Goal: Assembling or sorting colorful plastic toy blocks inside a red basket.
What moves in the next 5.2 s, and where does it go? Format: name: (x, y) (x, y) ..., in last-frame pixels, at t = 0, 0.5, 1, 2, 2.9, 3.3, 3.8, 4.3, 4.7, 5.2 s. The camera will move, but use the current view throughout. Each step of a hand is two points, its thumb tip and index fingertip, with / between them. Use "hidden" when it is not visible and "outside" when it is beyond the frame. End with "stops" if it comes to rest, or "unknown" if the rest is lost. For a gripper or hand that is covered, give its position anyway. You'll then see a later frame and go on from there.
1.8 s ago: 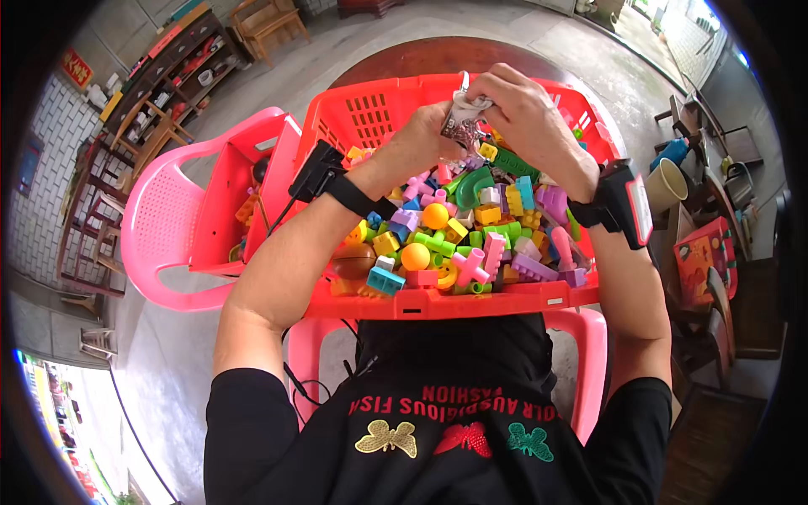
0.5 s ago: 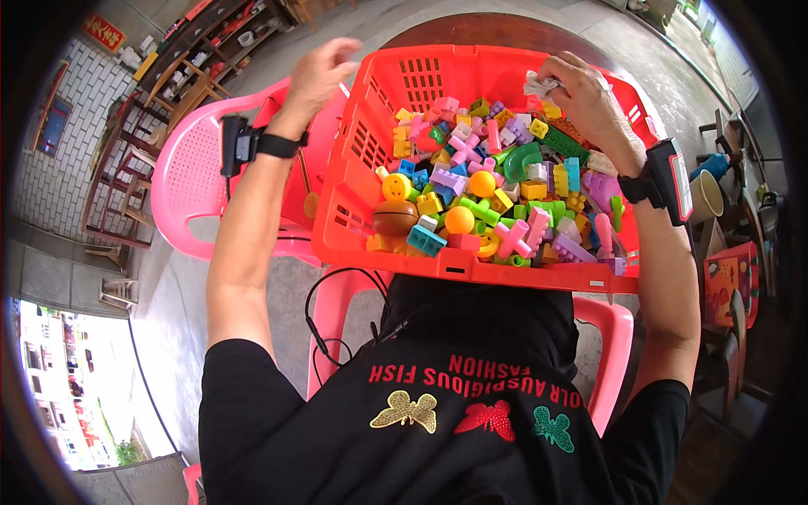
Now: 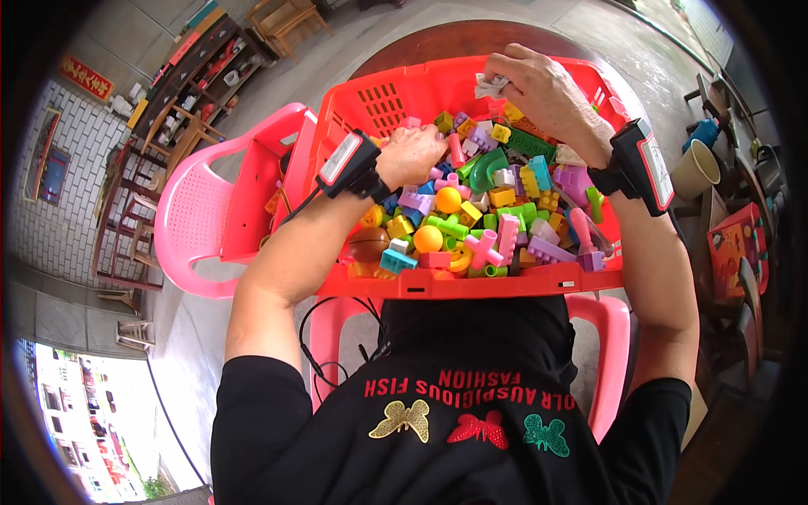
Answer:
white wiping cloth: (490, 87) (458, 114) (482, 98) (498, 75) (496, 82) (490, 81) (487, 85) (487, 96) stops
pink cross-shaped tube connector: (438, 139) (445, 105) (464, 114) (467, 86) (467, 96) (485, 101) (485, 120) hidden hidden hidden
left hand: (428, 165)/(437, 148) (476, 124)/(473, 111) (469, 119)/(463, 97) (475, 94)/(465, 86) (472, 96)/(463, 93) (474, 112)/(470, 100) (483, 112)/(477, 95) (478, 124)/(473, 105) (474, 121)/(473, 103) (480, 126)/(481, 117)
right hand: (500, 84)/(498, 74) (470, 114)/(458, 106) (484, 105)/(480, 97) (497, 78)/(484, 70) (496, 86)/(489, 75) (500, 83)/(480, 77) (489, 86)/(486, 76) (492, 101)/(489, 88) (489, 104)/(478, 93) (489, 92)/(477, 92)

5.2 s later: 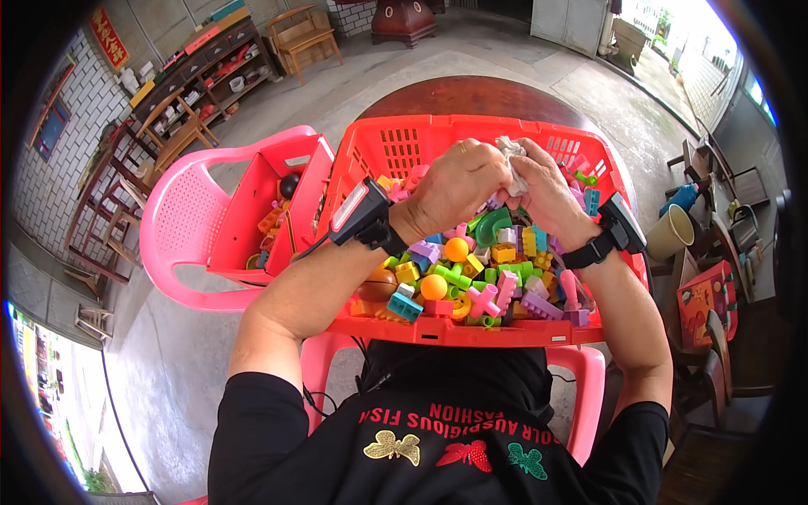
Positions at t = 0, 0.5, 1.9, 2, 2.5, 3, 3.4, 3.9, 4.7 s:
white wiping cloth: (513, 164) (504, 162) (515, 152) (517, 153) (515, 143) (516, 145) (516, 148) (518, 149) (513, 156)
pink cross-shaped tube connector: hidden hidden (493, 163) (492, 176) (506, 176) (491, 157) (499, 166) (504, 167) (489, 166)
left hand: (499, 189)/(504, 182) (493, 155)/(489, 152) (483, 141)/(479, 123) (496, 165)/(487, 139) (501, 166)/(495, 162) (499, 167)/(489, 151) (493, 160)/(492, 154) (508, 176)/(500, 157) (502, 184)/(496, 147)

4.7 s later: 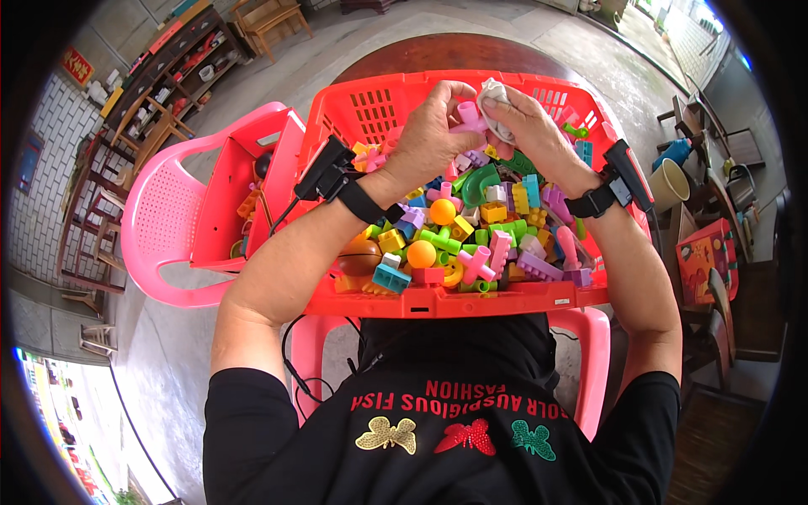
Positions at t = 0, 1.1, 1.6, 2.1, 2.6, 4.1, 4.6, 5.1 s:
white wiping cloth: (495, 107) (474, 114) (489, 105) (489, 96) (501, 98) (488, 122) (491, 130) (475, 115)
pink cross-shaped tube connector: (470, 120) (451, 119) (465, 110) (461, 114) (473, 117) hidden hidden hidden
dark green curved block: (478, 183) (478, 183) (478, 183) (478, 183) (478, 183) (470, 117) (472, 113) (498, 159)
left hand: (486, 137)/(476, 99) (474, 126)/(464, 110) (478, 119)/(461, 104) (458, 98)/(462, 112) (464, 98)/(469, 115) (343, 65)/(341, 54) (485, 102)/(504, 120) (477, 103)/(519, 130)
right hand: (485, 109)/(478, 113) (477, 110)/(474, 104) (484, 96)/(475, 110) (481, 106)/(488, 98) (496, 90)/(482, 102) (484, 135)/(479, 120) (486, 119)/(484, 116) (486, 116)/(486, 108)

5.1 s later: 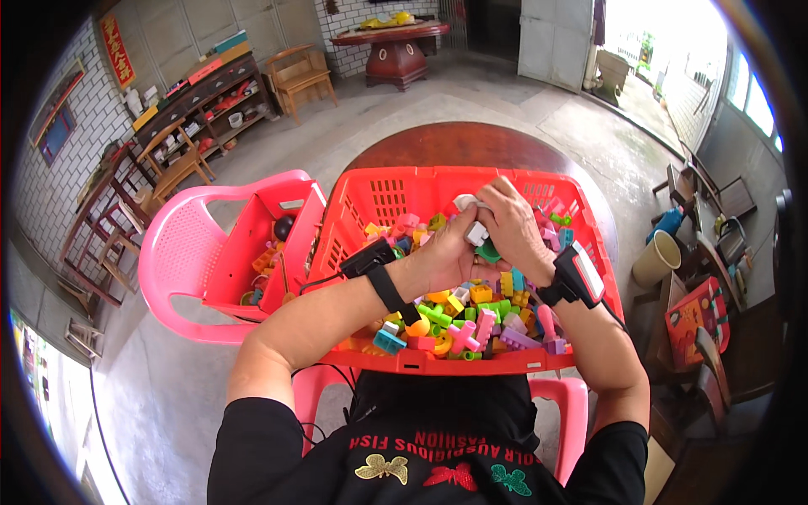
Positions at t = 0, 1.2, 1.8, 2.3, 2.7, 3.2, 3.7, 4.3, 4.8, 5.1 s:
white wiping cloth: (470, 208) (467, 213) (451, 223) (465, 211) (459, 198) (453, 244) (458, 191) (458, 221) (450, 235) (471, 189)
dark green curved block: (485, 247) (471, 239) (454, 194) (469, 241) (461, 218) (458, 205) (468, 226) (455, 199) (457, 200) (466, 223)
left hand: (471, 199)/(506, 222) (475, 223)/(488, 231) (449, 194)/(463, 213) (479, 241)/(480, 238) (463, 197)/(472, 222) (447, 180)/(472, 201) (481, 229)/(483, 234) (454, 192)/(467, 210) (441, 180)/(477, 195) (469, 194)/(481, 210)
right hand: (479, 210)/(480, 203) (478, 215)/(471, 202) (462, 233)/(458, 220) (476, 214)/(469, 199) (467, 221)/(468, 211) (461, 236)/(455, 225) (480, 214)/(474, 200) (463, 227)/(461, 214) (455, 240)/(454, 229) (482, 207)/(478, 203)

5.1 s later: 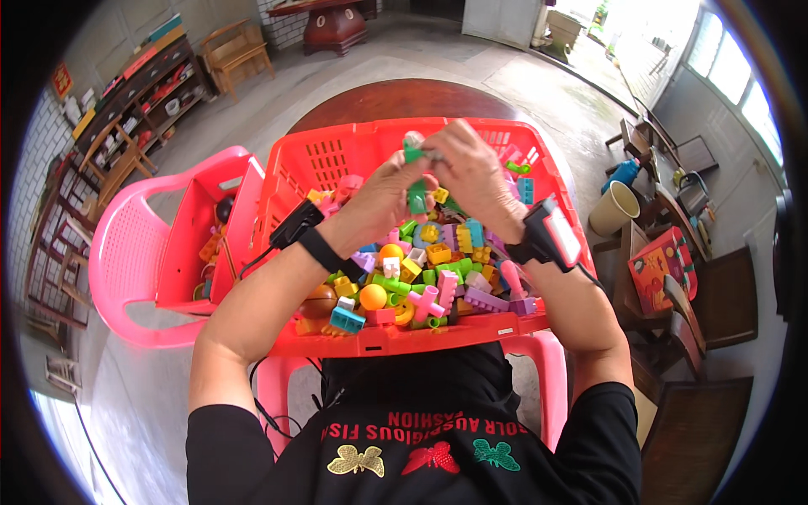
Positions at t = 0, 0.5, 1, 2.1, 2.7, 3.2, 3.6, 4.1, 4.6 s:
white wiping cloth: (418, 144) (419, 166) (412, 171) (405, 184) (421, 156) (402, 183) (397, 187) (406, 174) (425, 148)
dark green curved block: (415, 181) (411, 176) (407, 172) (403, 170) (415, 186) (409, 157) (403, 156) (399, 189) (402, 175)
left hand: (416, 149)/(431, 165) (432, 193)/(422, 176) (388, 134)/(426, 153) (393, 145)/(412, 151) (406, 155)/(424, 165) (395, 146)/(415, 149) (394, 146)/(412, 151) (394, 153)/(415, 156) (394, 154)/(412, 156)
right hand: (431, 163)/(427, 158) (430, 175)/(418, 159) (419, 177)/(419, 164) (413, 195)/(412, 182) (433, 168)/(432, 154) (410, 196)/(411, 183) (406, 194)/(407, 186) (414, 176)/(412, 166) (427, 152)/(422, 147)

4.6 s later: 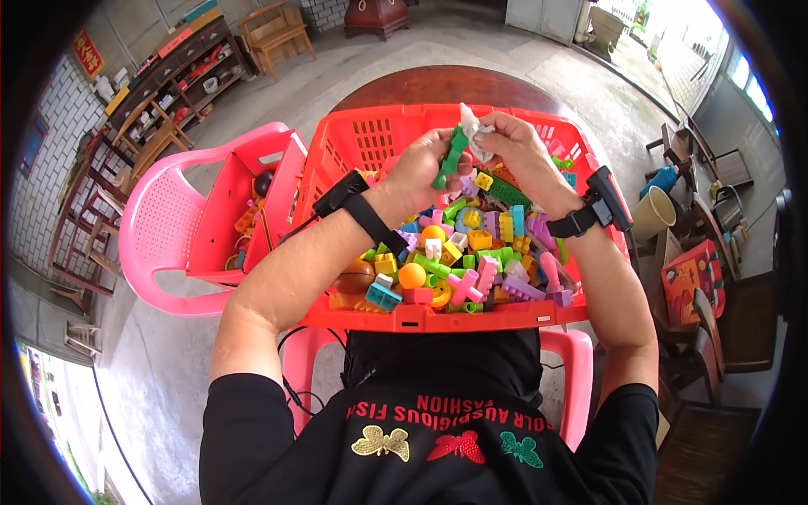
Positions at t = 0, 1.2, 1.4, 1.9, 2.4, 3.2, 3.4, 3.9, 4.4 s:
white wiping cloth: (476, 131) (446, 163) (467, 159) (493, 125) hidden hidden hidden (479, 157) (470, 155)
dark green curved block: (451, 157) (428, 131) (450, 150) (475, 188) (305, 98) hidden hidden hidden hidden
teal and yellow brick pair: (511, 223) (511, 223) (511, 223) (511, 223) (511, 223) (518, 227) (497, 175) (481, 174) (466, 151)
left hand: (443, 135)/(462, 138) (438, 113)/(454, 122) (456, 120)/(478, 141) (479, 196)/(477, 193) (311, 109)/(292, 98) (320, 99)/(302, 79) (478, 139)/(467, 118) (481, 186)/(473, 172) (478, 151)/(479, 150)
right hand: (478, 135)/(472, 131) (455, 171)/(449, 156) (469, 159)/(465, 148) (499, 130)/(507, 123) (500, 198)/(504, 197) (507, 220)/(515, 209) (494, 153)/(493, 154) (475, 174)/(478, 155) (475, 142)/(478, 151)

